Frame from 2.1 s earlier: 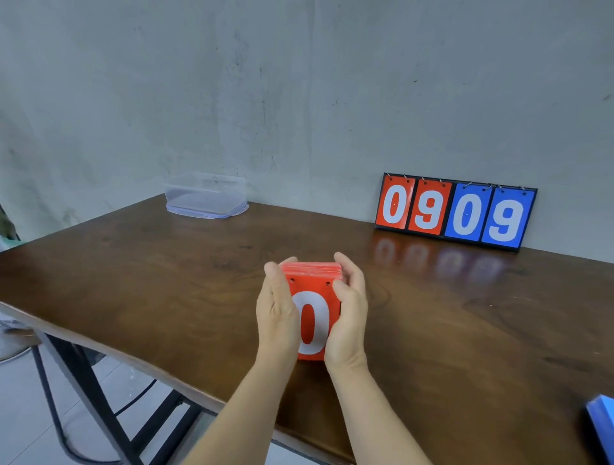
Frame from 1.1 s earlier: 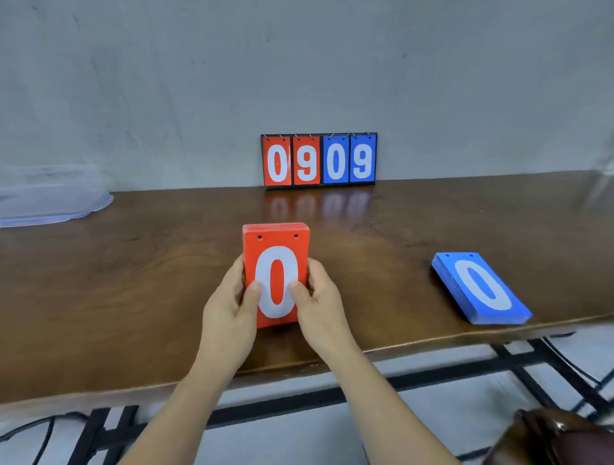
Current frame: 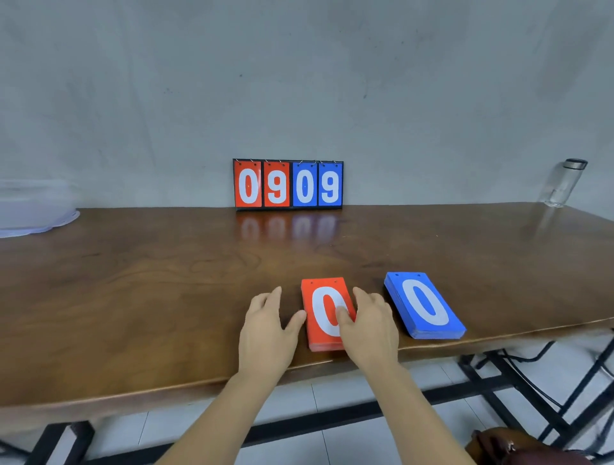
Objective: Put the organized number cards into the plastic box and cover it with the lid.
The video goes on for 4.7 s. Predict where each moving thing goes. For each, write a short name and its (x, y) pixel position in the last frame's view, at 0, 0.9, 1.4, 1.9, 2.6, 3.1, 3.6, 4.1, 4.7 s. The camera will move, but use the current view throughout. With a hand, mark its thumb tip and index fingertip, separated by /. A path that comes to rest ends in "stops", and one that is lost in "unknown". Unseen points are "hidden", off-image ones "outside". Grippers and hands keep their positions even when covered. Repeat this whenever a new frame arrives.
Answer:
clear plastic box: (31, 203) (31, 203) (31, 203) (2, 211) outside outside outside outside (87, 287)
clear lid with blue rim: (35, 224) (35, 224) (35, 224) (12, 233) (1, 263) outside outside (3, 335) (3, 335)
left hand: (301, 307)/(276, 281) outside outside outside outside outside outside outside (11, 324)/outside
right hand: (339, 299)/(356, 280) (54, 276)/(89, 243) (15, 229)/(50, 207) (18, 220)/(54, 206) (16, 246)/(53, 233) (10, 287)/(52, 273) (4, 327)/(47, 309) outside/(52, 292) (133, 314)/(179, 273)

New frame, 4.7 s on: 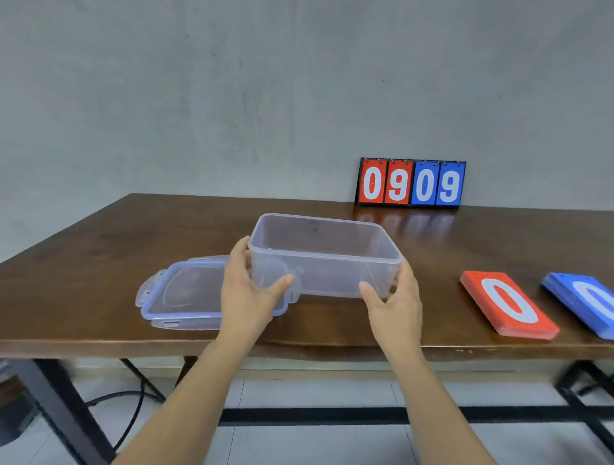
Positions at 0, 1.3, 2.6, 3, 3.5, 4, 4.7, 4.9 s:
stack of red number cards: (508, 302) (508, 302) (513, 332) (533, 264) (524, 270) (536, 276) (457, 208) (396, 208)
clear plastic box: (324, 257) (366, 262) stops
left hand: (292, 277)/(256, 237) (446, 317)/(417, 275) (492, 339)/(488, 318) (504, 264)/(495, 245) (514, 279)/(486, 261) (500, 278)/(491, 263) (419, 209)/(412, 190) (367, 209)/(365, 195)
right hand: (363, 282)/(396, 253) (460, 332)/(483, 292) (517, 343)/(537, 318) (522, 272)/(560, 242) (511, 286)/(526, 259) (522, 276)/(529, 266) (450, 203)/(450, 192) (398, 205)/(395, 200)

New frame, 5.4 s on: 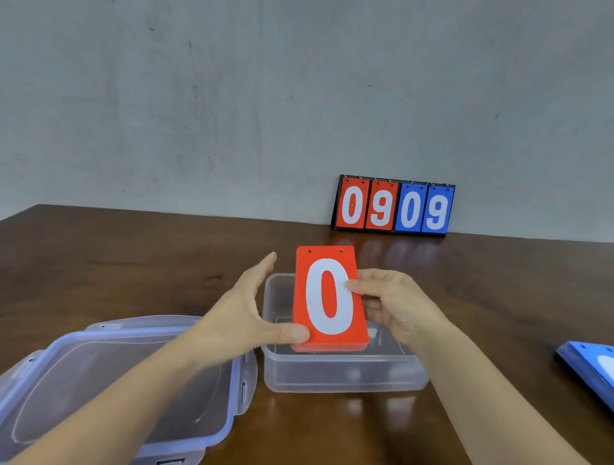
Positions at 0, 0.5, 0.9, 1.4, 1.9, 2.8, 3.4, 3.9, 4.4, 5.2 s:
stack of red number cards: (329, 296) (324, 317) (318, 327) (305, 330) (305, 334) (305, 341) (315, 348) stops
stack of blue number cards: (598, 369) (598, 369) (598, 369) (598, 369) (598, 369) (598, 369) (598, 369) (598, 369) (573, 389) (534, 355)
left hand: (313, 333)/(282, 249) (307, 370)/(275, 255) (309, 368)/(270, 253) (309, 366)/(270, 251) (309, 365)/(272, 247) (311, 368)/(278, 253) (439, 318)/(399, 249) outside/(549, 339) outside/(578, 389) (573, 401)/(579, 344)
right hand: (341, 277)/(338, 275) (337, 304)/(334, 303) (330, 316)/(332, 303) (320, 327)/(323, 311) (331, 323)/(342, 296) (299, 353)/(282, 297) (412, 311)/(404, 275) outside outside (597, 413)/outside

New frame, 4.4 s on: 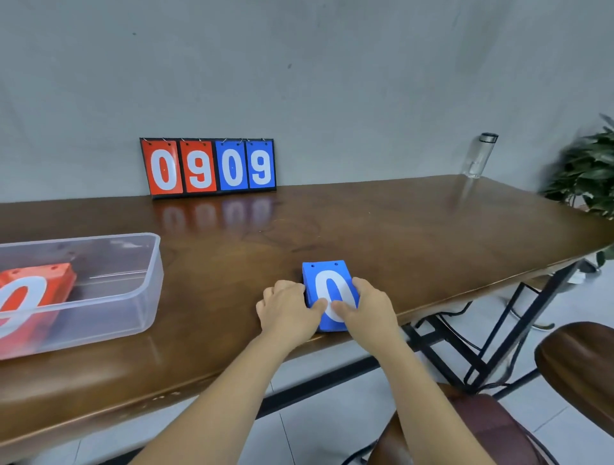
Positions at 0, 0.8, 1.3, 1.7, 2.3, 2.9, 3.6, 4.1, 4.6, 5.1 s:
stack of blue number cards: (333, 295) (267, 275) (238, 280) (236, 281) (233, 285) (117, 237) (87, 268) (100, 285) (113, 291) (104, 297)
left hand: (324, 295)/(308, 293) (240, 300)/(241, 251) (216, 289)/(199, 253) (207, 284)/(200, 257) (209, 287)/(202, 264) (72, 230)/(83, 225) (53, 254)/(67, 256) (70, 275)/(84, 277) (86, 282)/(92, 286) (73, 276)/(61, 275)
right hand: (335, 298)/(351, 284) (258, 305)/(295, 247) (224, 300)/(245, 255) (251, 285)/(258, 251) (247, 278)/(245, 259) (117, 217)/(123, 210) (141, 245)/(147, 221) (145, 260)/(136, 236) (145, 259)/(141, 238) (146, 259)/(144, 237)

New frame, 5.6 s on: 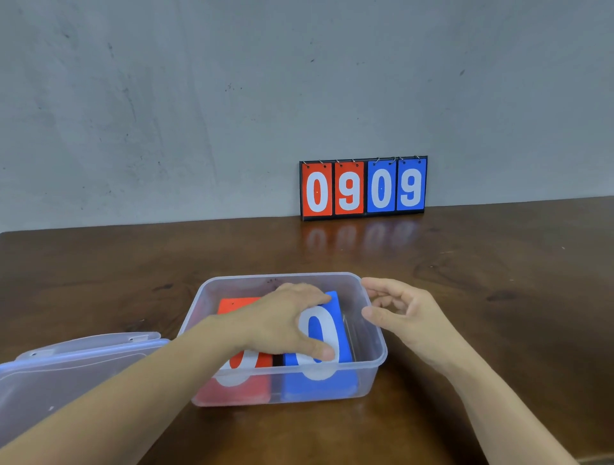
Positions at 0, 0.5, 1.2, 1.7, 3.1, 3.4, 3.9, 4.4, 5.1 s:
clear lid with blue rim: (67, 393) (67, 393) (67, 393) (67, 393) outside (39, 369) (283, 321) (287, 309) (293, 311)
left hand: (334, 350)/(335, 290) (334, 356)/(341, 297) (309, 329)/(302, 273) outside/(75, 424) outside outside (147, 316)/(145, 311) (174, 307)/(172, 308) (173, 311)/(175, 310)
right hand: (361, 307)/(359, 282) (363, 308)/(359, 280) (393, 334)/(395, 298) outside/(333, 413) (73, 393)/(106, 349) (123, 371)/(151, 331) (388, 324)/(399, 296) (380, 292)/(379, 297) (379, 297)/(375, 304)

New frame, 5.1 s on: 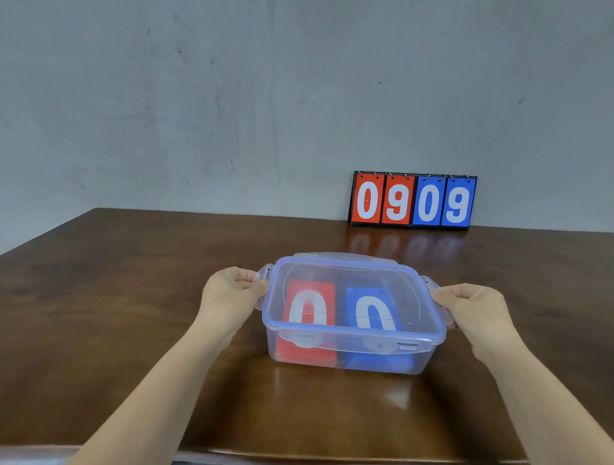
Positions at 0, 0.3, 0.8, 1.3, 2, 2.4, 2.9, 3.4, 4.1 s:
stack of red number cards: (308, 319) (308, 319) (308, 319) (308, 319) (320, 311) (328, 316) (328, 315) (326, 313) (333, 329)
stack of blue number cards: (376, 325) (376, 325) (376, 325) (376, 325) (375, 299) (372, 289) (370, 290) (367, 287) (380, 291)
clear plastic box: (351, 319) (351, 319) (351, 319) (351, 319) (357, 305) (355, 302) stops
clear lid with blue rim: (351, 299) (349, 299) (350, 299) (348, 299) (356, 286) (356, 288) (353, 287) stops
left hand: (261, 282)/(261, 281) (261, 284)/(263, 284) (285, 278)/(284, 265) (287, 288)/(284, 269) (322, 271)/(309, 247) (333, 274)/(309, 252) (340, 272)/(326, 249) (335, 269)/(328, 248) (397, 323)/(379, 284)
right hand: (436, 294)/(432, 300) (434, 293)/(429, 295) (428, 293)/(440, 277) (424, 312)/(436, 290) (416, 279)/(423, 264) (414, 264)/(421, 252) (371, 302)/(419, 287) (365, 292)/(410, 288) (401, 289)/(408, 264)

